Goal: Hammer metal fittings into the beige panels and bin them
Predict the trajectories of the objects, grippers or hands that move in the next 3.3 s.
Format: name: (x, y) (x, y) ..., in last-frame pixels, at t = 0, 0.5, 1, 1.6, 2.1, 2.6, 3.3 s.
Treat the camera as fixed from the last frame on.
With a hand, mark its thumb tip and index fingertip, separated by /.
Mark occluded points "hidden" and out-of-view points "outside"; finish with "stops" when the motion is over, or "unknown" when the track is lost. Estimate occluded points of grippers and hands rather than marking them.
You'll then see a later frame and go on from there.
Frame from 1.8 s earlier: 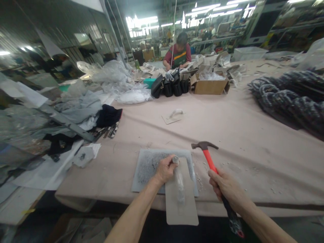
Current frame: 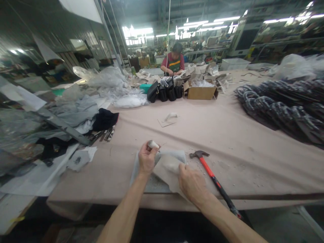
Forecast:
red-handled claw hammer: (213, 178) (213, 178) (213, 178) (210, 177) (201, 167) (204, 168) (209, 169)
cylindrical metal punch: (153, 145) (168, 159) (170, 160) (173, 162) stops
beige panel with handle: (173, 175) (176, 190) (177, 191) (177, 192) (177, 193) (178, 190) (178, 193)
left hand: (159, 147)/(155, 143) (172, 163)/(171, 156) (174, 164)/(173, 160) (175, 166)/(177, 163) (174, 166)/(176, 165) (175, 167)/(177, 167) (176, 168)/(178, 163)
right hand: (182, 175)/(180, 174) (174, 188)/(176, 177) (201, 176)/(203, 174) (206, 175)/(208, 178) (202, 170)/(207, 175) (206, 174)/(211, 181) (208, 172)/(208, 169)

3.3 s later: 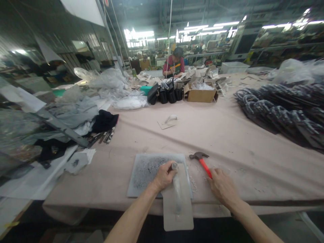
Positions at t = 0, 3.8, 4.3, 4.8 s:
red-handled claw hammer: (209, 173) hidden hidden (200, 153)
cylindrical metal punch: (174, 166) hidden hidden (159, 161)
beige panel with handle: (168, 122) hidden hidden (171, 147)

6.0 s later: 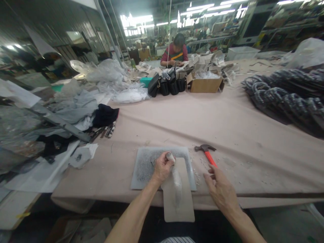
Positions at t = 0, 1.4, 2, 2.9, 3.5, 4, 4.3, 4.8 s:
red-handled claw hammer: (214, 165) (203, 167) (208, 170) (224, 175) (224, 175) (222, 171) (220, 175) (204, 167)
cylindrical metal punch: (170, 157) (173, 162) (174, 162) (156, 147) (172, 156) (174, 157) (176, 157) (177, 161)
beige panel with handle: (178, 190) (178, 192) (177, 191) (178, 182) (180, 188) (180, 188) stops
left hand: (174, 160)/(172, 155) (174, 166)/(177, 163) (174, 166)/(177, 162) (163, 150)/(159, 147) (177, 159)/(176, 156) (177, 160)/(177, 157) (177, 163)/(179, 160) (177, 164)/(179, 164)
right hand: (206, 174)/(207, 167) (206, 170)/(212, 178) (211, 175)/(215, 180) (183, 178)/(183, 172) (181, 178)/(184, 170) (220, 174)/(223, 174) (213, 173)/(215, 174) (206, 170)/(210, 175)

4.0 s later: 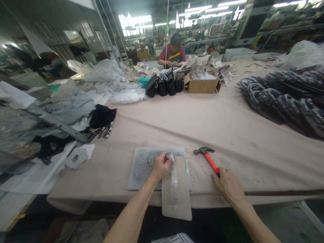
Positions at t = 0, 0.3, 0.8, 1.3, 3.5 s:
red-handled claw hammer: (217, 170) (214, 174) (198, 167) (197, 167) (214, 183)
cylindrical metal punch: (170, 157) (172, 157) (173, 161) (173, 158) (152, 162)
beige panel with handle: (176, 188) (175, 189) (175, 190) (176, 187) (196, 220)
left hand: (173, 160)/(173, 157) (173, 162)/(175, 160) (173, 163)/(175, 163) (174, 164)/(177, 160) (151, 169)/(148, 158)
right hand: (215, 173)/(218, 173) (208, 173)/(210, 173) (200, 169)/(204, 174) (198, 174)/(199, 177) (176, 221)/(172, 209)

